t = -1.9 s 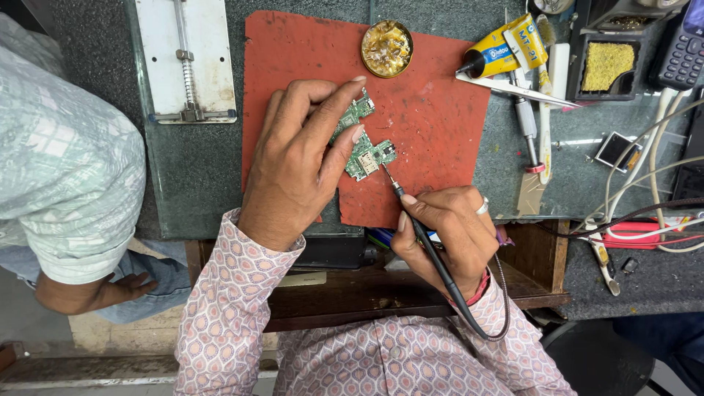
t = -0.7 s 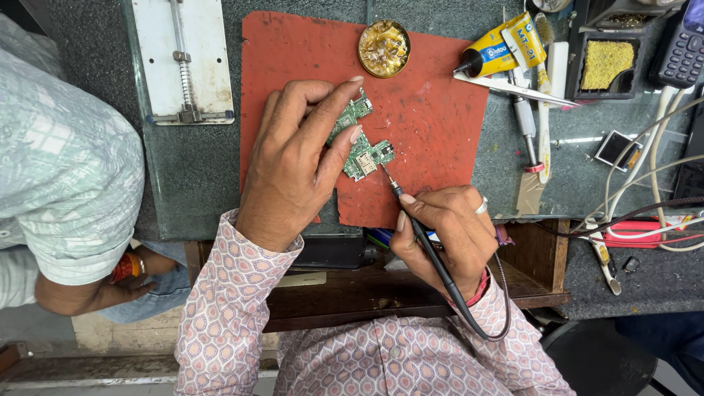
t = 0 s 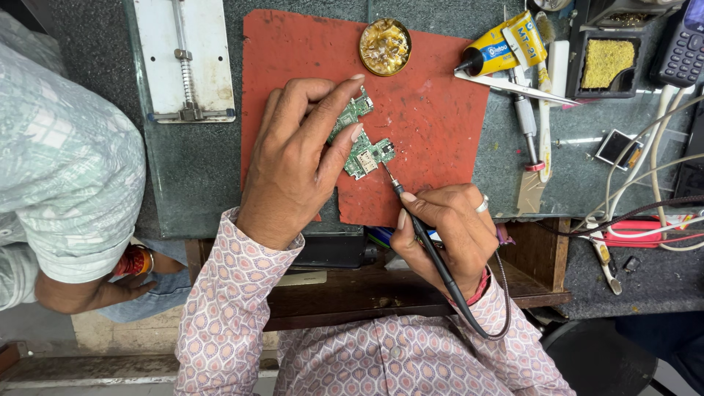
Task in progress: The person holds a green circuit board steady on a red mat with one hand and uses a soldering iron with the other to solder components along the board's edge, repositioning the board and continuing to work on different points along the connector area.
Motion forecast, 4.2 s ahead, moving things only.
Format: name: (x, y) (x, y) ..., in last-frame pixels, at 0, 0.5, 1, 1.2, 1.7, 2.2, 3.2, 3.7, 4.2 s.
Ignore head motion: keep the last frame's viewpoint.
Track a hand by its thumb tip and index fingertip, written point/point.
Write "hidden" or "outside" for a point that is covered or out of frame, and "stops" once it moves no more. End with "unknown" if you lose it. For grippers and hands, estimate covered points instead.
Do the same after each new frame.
black soldering iron: (428, 245) (427, 244) (448, 245) (457, 240) (442, 245) (434, 247) stops
left hand: (359, 133)/(358, 79) (357, 132)/(358, 79) (359, 130)/(354, 81) (362, 128)/(357, 81) (364, 126)/(356, 78) (364, 122)/(357, 75) stops
right hand: (403, 210)/(410, 197) (403, 209)/(410, 196) (417, 209)/(432, 202) (422, 202)/(443, 195) (410, 206)/(423, 200) (404, 204)/(415, 200) stops

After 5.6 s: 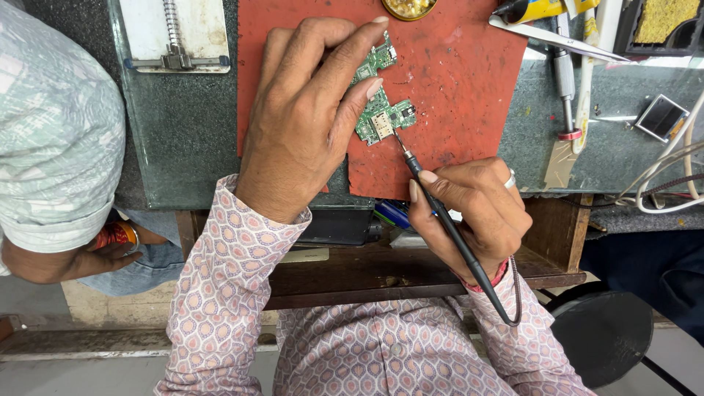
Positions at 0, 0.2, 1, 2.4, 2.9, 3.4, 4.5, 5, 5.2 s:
black soldering iron: (451, 225) (451, 224) (451, 224) (451, 222) (451, 222) (449, 223) (518, 141) (482, 208) (476, 213)
left hand: (379, 89)/(377, 30) (378, 89)/(375, 29) (375, 88)/(374, 29) (375, 87)/(374, 27) (366, 88)/(373, 28) (372, 86)/(374, 26) (371, 85)/(391, 25) (361, 86)/(397, 41) (366, 89)/(398, 44)
right hand: (413, 184)/(429, 177) (415, 184)/(429, 176) (416, 183)/(430, 175) (414, 180)/(427, 171) (416, 180)/(428, 171) (416, 181)/(428, 176) (487, 95)/(492, 89) (432, 169)/(449, 160) (427, 173)/(443, 165)

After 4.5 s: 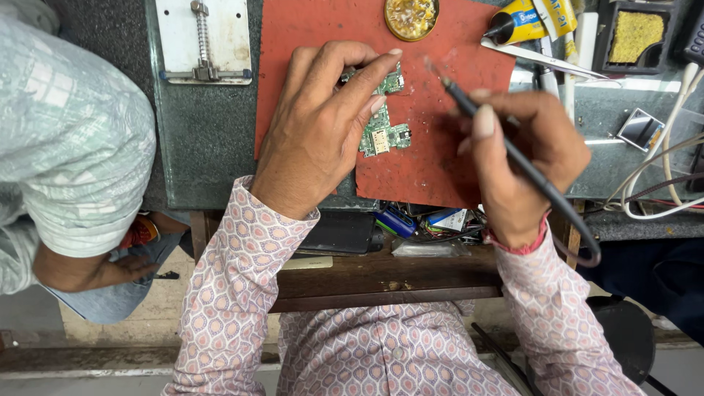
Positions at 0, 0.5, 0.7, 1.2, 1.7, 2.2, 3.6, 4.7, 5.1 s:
black soldering iron: (513, 155) (481, 218) (475, 223) (473, 225) (470, 226) (470, 226) (472, 219) stops
left hand: (376, 104)/(395, 52) (367, 105)/(401, 66) (371, 108)/(401, 68) (372, 112)/(396, 69) (378, 111)/(400, 48) (379, 109)/(400, 53) (374, 109)/(400, 55) (373, 110)/(397, 61) (372, 111)/(396, 62)
right hand: (483, 114)/(487, 108) (433, 182)/(449, 173) (428, 186)/(443, 178) (424, 186)/(439, 178) (425, 189)/(437, 183) (425, 188)/(434, 182) (425, 179)/(439, 175) stops

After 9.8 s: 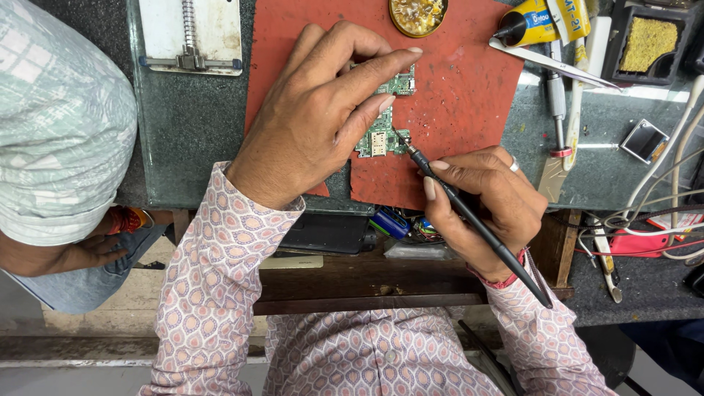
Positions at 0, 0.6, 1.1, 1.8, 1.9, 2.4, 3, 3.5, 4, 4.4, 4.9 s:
green circuit board: (383, 120) (383, 120) (382, 120) (384, 121) (384, 121) (386, 120) (392, 116) (398, 124) (409, 140) (409, 135) (387, 101)
black soldering iron: (474, 221) (471, 220) (472, 220) (475, 219) (473, 217) (477, 215) (489, 208) (553, 111) (533, 83) (571, 119) (530, 182)
left hand: (383, 106)/(407, 58) (384, 105)/(408, 56) (384, 106)/(407, 58) (385, 106)/(408, 58) (385, 106)/(408, 58) (386, 107)/(413, 59) (393, 106)/(422, 52) (410, 84)/(410, 53) (425, 85)/(417, 74) (425, 82)/(415, 69) (398, 57)/(397, 29)
right hand: (429, 178)/(445, 171) (426, 179)/(442, 171) (428, 179)/(441, 171) (432, 176)/(447, 168) (432, 174)/(446, 166) (434, 171)/(447, 163) (463, 164)/(473, 157) (516, 54)/(514, 41) (492, 28)/(491, 15) (590, 74)/(552, 66) (549, 166)/(534, 134)

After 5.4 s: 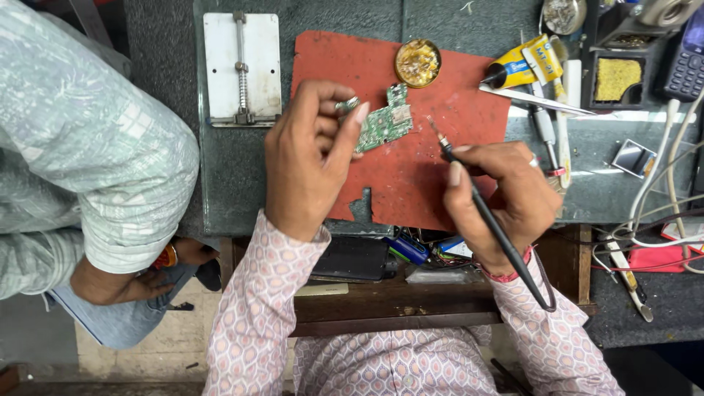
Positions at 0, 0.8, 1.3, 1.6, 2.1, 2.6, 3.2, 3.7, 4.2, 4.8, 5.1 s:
green circuit board: (376, 126) (372, 153) (372, 161) (373, 164) (372, 164) (371, 163) (373, 164) (364, 157) stops
black soldering iron: (487, 215) (458, 241) (445, 247) (440, 250) (440, 253) (438, 251) (437, 254) (450, 242) (453, 237) stops
left hand: (360, 110)/(346, 96) (377, 179)/(355, 125) (375, 190)/(360, 141) (374, 192)/(363, 148) (373, 194)/(362, 152) (371, 193)/(360, 151) (372, 195)/(362, 153) (388, 303)/(388, 269) (386, 312)/(392, 246) (387, 312)/(379, 255) (417, 336)/(410, 269)
right hand: (457, 165)/(468, 154) (422, 196)/(441, 190) (407, 205)/(424, 199) (405, 207)/(418, 201) (404, 208)/(414, 204) (404, 206)/(413, 203) (404, 212)/(413, 207) (423, 198)/(434, 190) (430, 193)/(436, 184) (417, 192)/(427, 178) (415, 191)/(426, 178)

